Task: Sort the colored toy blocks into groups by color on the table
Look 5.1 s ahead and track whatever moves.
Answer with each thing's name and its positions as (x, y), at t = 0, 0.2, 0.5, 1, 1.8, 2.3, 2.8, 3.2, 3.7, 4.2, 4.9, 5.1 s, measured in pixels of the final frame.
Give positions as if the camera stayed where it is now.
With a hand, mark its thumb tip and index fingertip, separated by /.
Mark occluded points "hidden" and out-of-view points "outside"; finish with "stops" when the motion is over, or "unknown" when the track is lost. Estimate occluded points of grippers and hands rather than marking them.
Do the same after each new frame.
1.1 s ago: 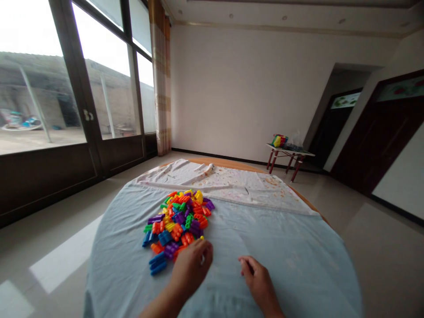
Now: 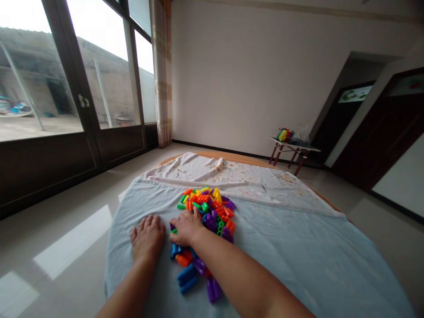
pile of colorful toy blocks: (204, 231) (211, 234) (223, 236) (237, 233) (235, 212) (233, 214) (243, 239) (236, 238) (247, 245) (246, 241) (237, 238) (235, 239)
left hand: (161, 223)/(158, 217) (163, 222)/(158, 217) (165, 221)/(158, 216) (165, 219)/(158, 215) (177, 209)/(173, 203) (176, 210)/(172, 203) (176, 210)/(172, 203) (176, 209)/(172, 202) (177, 209)/(172, 202) (174, 208)/(172, 202) (208, 224)/(202, 214) unknown
right hand: (170, 235)/(173, 224) (190, 241)/(189, 229) (236, 238)/(232, 231) (178, 302)/(181, 274) (187, 210)/(190, 201) (188, 212)/(190, 200) (215, 210)/(220, 208) (207, 196)/(208, 193) (235, 213)/(235, 210) outside/(204, 309) (237, 192)/(235, 188) (235, 193)/(233, 189)

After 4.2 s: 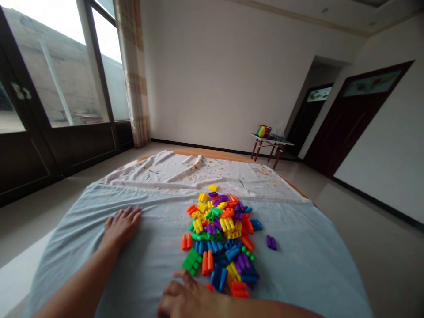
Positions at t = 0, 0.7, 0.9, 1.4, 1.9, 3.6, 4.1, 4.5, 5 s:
pile of colorful toy blocks: (220, 240) (214, 237) (213, 237) (221, 241) (217, 238) (209, 242) (207, 240) (201, 229) (198, 234)
left hand: (138, 215)/(138, 209) (177, 228)/(173, 219) unknown
right hand: outside (213, 190)/(211, 186) (211, 191)/(210, 187) (234, 195)/(232, 193) (237, 208)/(237, 204) (250, 267)/(249, 236) (243, 304)/(242, 236) (221, 246)/(222, 223) (231, 213)/(231, 206)

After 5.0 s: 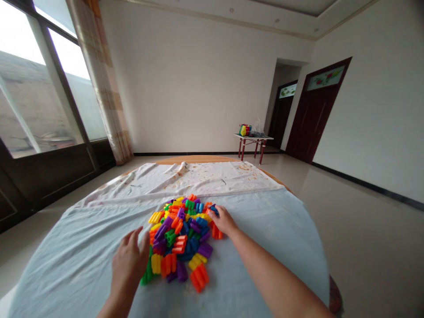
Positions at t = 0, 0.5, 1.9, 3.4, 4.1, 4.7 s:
left hand: (152, 231)/(147, 226) (130, 246)/(133, 244) (129, 249)/(133, 246) (141, 249)/(141, 239) (208, 250)/(204, 224) (147, 220)/(148, 216)
right hand: (210, 212)/(211, 205) (224, 217)/(222, 213) (233, 232)/(231, 228) stops

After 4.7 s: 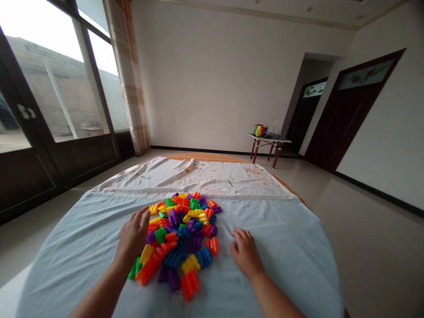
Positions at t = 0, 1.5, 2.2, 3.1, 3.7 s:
pile of colorful toy blocks: (178, 237) (172, 247) (167, 247) (172, 246) (170, 244)
left hand: (148, 214)/(151, 209) (130, 233)/(136, 233) (129, 232)/(137, 231) (156, 234)/(163, 224) (127, 226)/(136, 224)
right hand: (235, 242)/(230, 234) (188, 235)/(185, 223) (176, 244)/(175, 227) (182, 234)/(186, 214) (196, 261)/(194, 244)

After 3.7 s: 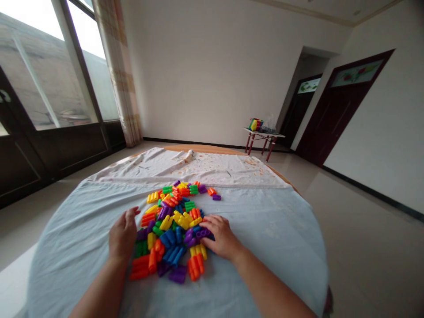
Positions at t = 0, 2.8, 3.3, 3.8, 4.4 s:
purple toy block: (201, 233) (225, 207) (227, 193) stops
right hand: (201, 242)/(198, 226) (224, 212)/(226, 204) (229, 197)/(226, 191) (224, 197)/(221, 192) (188, 206)/(189, 199)

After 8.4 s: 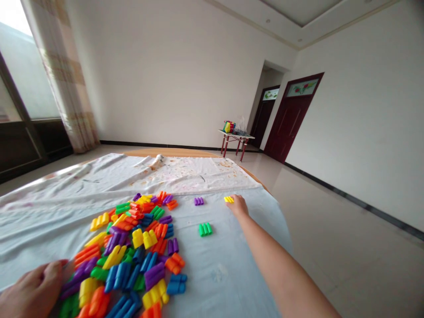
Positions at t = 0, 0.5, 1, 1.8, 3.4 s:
yellow toy block: (150, 238) (150, 238) (150, 238) (164, 239) (242, 197)
right hand: (228, 203)/(229, 198) (228, 202)/(229, 198) (196, 219)/(193, 214) (160, 247)/(152, 241) (242, 199)/(242, 197)

